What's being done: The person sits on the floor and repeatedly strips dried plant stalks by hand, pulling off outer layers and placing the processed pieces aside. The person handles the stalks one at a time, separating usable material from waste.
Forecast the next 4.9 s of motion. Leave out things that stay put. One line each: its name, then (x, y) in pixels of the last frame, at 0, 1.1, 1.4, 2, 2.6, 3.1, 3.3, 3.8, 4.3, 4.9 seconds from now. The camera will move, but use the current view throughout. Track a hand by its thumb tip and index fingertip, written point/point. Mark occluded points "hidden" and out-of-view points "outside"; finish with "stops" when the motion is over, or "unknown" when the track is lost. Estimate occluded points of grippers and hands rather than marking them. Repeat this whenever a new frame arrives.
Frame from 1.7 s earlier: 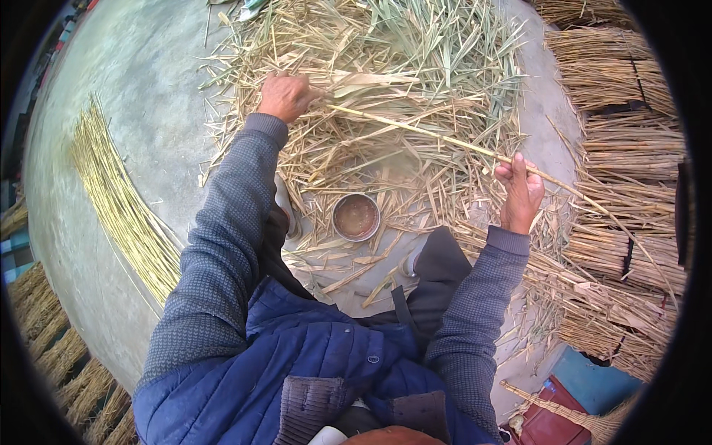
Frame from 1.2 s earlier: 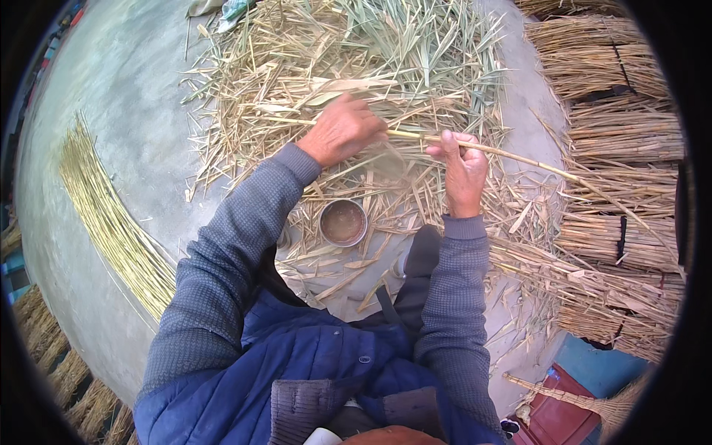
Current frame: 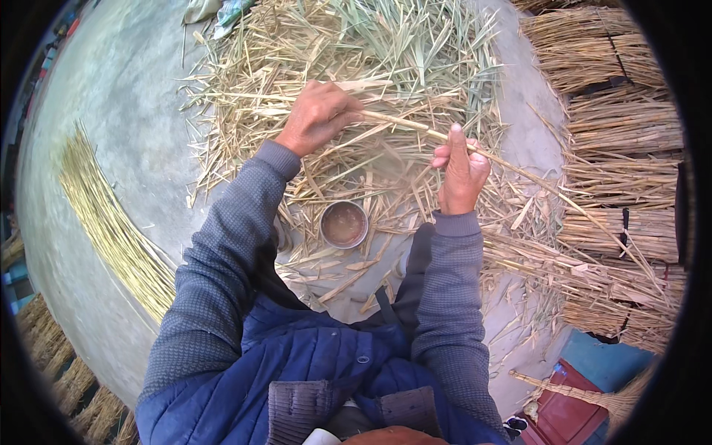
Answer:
long dried reed stalk: (481, 151) (465, 150) (442, 133) (434, 138) (428, 133) (432, 136) (445, 140) (420, 131) (417, 133) (406, 129)
left hand: (360, 122)/(359, 109) (374, 131)/(368, 121) (323, 120)/(317, 111) (343, 91)/(338, 90) (357, 131)/(356, 115) (322, 85)/(308, 73) (374, 136)/(371, 120) (360, 139)/(360, 118) (387, 133)/(380, 123) (320, 82)/(316, 82)
right hand: (456, 129)/(450, 144) (433, 130)/(429, 138) (466, 133)/(458, 135) (455, 133)/(444, 136) (466, 128)/(452, 142) (455, 126)/(444, 142) (420, 124)/(415, 136) (452, 128)/(446, 127) (438, 126)/(430, 136) (463, 129)/(454, 136)

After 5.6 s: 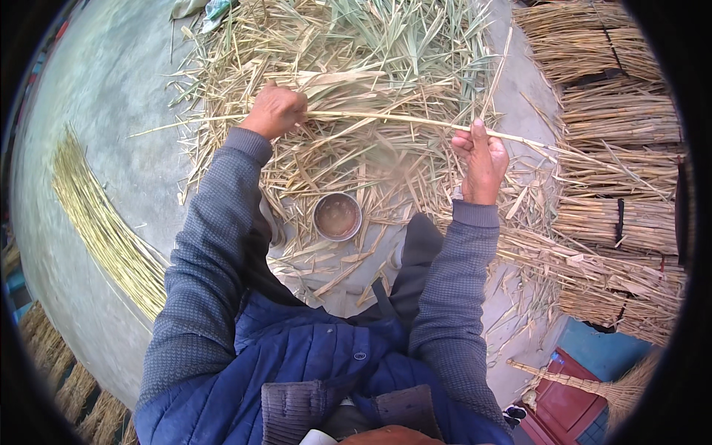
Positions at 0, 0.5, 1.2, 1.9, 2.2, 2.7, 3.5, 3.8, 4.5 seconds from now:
long dried reed stalk: (400, 118) (404, 119) (391, 120) (394, 114) (392, 116) (383, 118) (409, 114) (397, 102) (383, 100)
left hand: (308, 119)/(301, 112) (378, 111)/(374, 112) (338, 86)/(335, 87) (338, 115)/(328, 109) (385, 125)/(376, 115) (334, 85)/(318, 68) (400, 120)/(396, 108) (328, 36)/(324, 34) (317, 94)/(310, 89)
right hand: (477, 120)/(468, 124) (438, 119)/(436, 114) (455, 123)/(450, 122) (463, 116)/(454, 119) (436, 114)/(428, 112) (437, 119)/(431, 118) (444, 118)/(437, 121) (463, 122)/(451, 125) (460, 118)/(449, 122)

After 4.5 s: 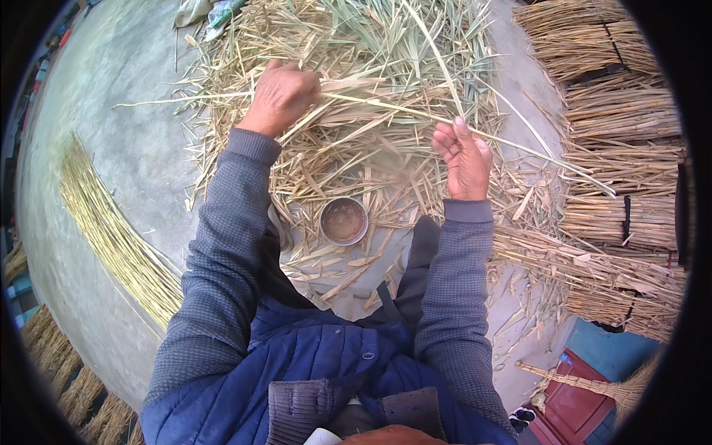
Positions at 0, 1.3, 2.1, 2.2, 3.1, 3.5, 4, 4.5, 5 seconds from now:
long dried reed stalk: (384, 105) (372, 130) (381, 120) (385, 121) (378, 129) (368, 125) (353, 128) (355, 126) (347, 125)
left hand: (319, 99)/(312, 95) (331, 95)/(318, 93) (384, 128)/(376, 126) (394, 126)/(387, 126) (356, 76)/(351, 79) (398, 136)/(390, 126) (390, 143)/(382, 133) (348, 82)/(340, 84) (329, 90)/(316, 83)
right hand: (461, 120)/(451, 123) (427, 128)/(418, 132) (447, 126)/(435, 131) (448, 126)/(434, 127) (454, 139)/(449, 135) (438, 127)/(433, 129) (434, 125)/(431, 124) (443, 129)/(442, 128) (456, 127)/(452, 126)

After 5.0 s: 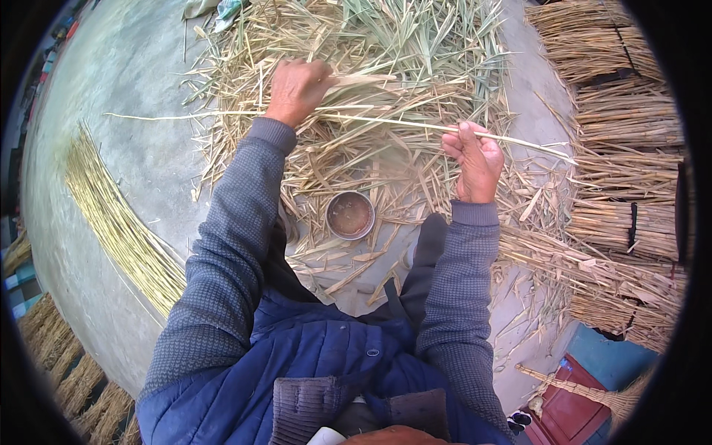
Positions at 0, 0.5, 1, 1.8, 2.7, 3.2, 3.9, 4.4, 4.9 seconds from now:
long dried reed stalk: (356, 118) (358, 118) (246, 130) (154, 276) hidden hidden hidden hidden hidden
long dried reed stalk: hidden hidden hidden hidden (537, 278) (568, 305) (514, 158) (461, 124) (475, 138)
left hand: (339, 83)/(325, 75) (370, 125)/(365, 117) (281, 137)/(275, 133) (168, 284)/(167, 282) (337, 221)/(340, 214) (343, 212)/(341, 213) (390, 139)/(386, 129) (295, 102)/(286, 105) (388, 121)/(387, 111)
right hand: (466, 124)/(463, 123) (439, 128)/(443, 125) (447, 109)/(463, 101) (492, 195)/(494, 181) (540, 275)/(538, 274) (571, 304)/(569, 302) (509, 149)/(508, 143) (483, 123)/(482, 124) (427, 115)/(423, 115)

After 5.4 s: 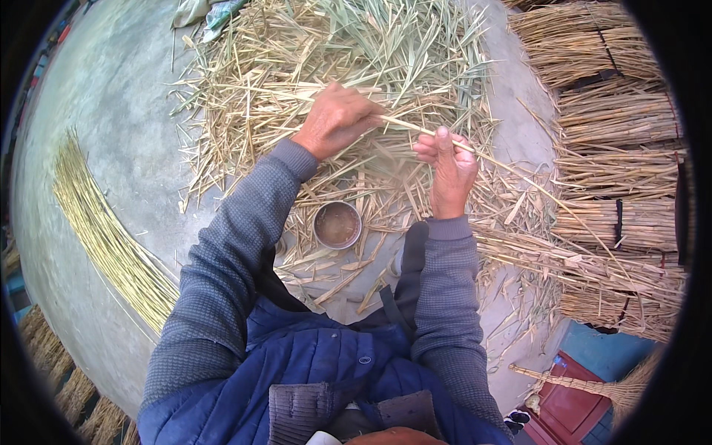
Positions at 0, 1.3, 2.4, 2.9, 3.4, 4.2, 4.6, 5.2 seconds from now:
long dried reed stalk: (458, 144) (453, 140) (435, 141) (430, 143) (439, 126) (403, 128) (402, 131) (401, 125)
left hand: (376, 123)/(375, 111) (329, 90)/(326, 93) (367, 129)/(363, 124) (317, 100)/(302, 89) (302, 117)/(294, 109) (384, 131)/(384, 107) (305, 59)/(298, 53) (348, 114)/(344, 103)
right hand: (445, 131)/(436, 132) (443, 127)/(435, 136) (413, 130)/(408, 129) (410, 137)/(407, 137) (465, 127)/(457, 126) (415, 124)/(410, 126) (425, 128)/(423, 130) (435, 129)/(436, 127)

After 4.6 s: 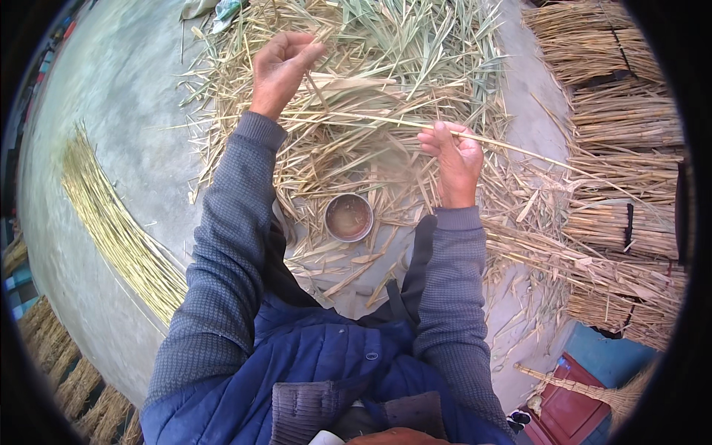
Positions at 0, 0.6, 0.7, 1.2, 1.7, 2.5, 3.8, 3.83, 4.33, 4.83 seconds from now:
long dried reed stalk: (417, 125) (417, 118) (420, 119) (424, 124) (411, 123) (413, 124) (402, 122) (403, 122) (397, 120) (398, 130)
left hand: (318, 49)/(310, 43) (362, 106)/(358, 95) (356, 108)/(354, 105) (387, 129)/(382, 115) (396, 128)/(390, 118) (386, 129)/(382, 118) (378, 114)/(370, 93) (381, 120)/(374, 102) (384, 129)/(378, 118) (366, 85)/(360, 86)
right hand: (442, 122)/(439, 124) (452, 124)/(453, 122) (455, 125)/(455, 121) (427, 122)/(428, 118) (430, 120)/(428, 119) (424, 121)/(421, 119) (432, 122)/(435, 122) (429, 122)/(432, 121) (434, 119)/(428, 123) (428, 126)/(428, 120)

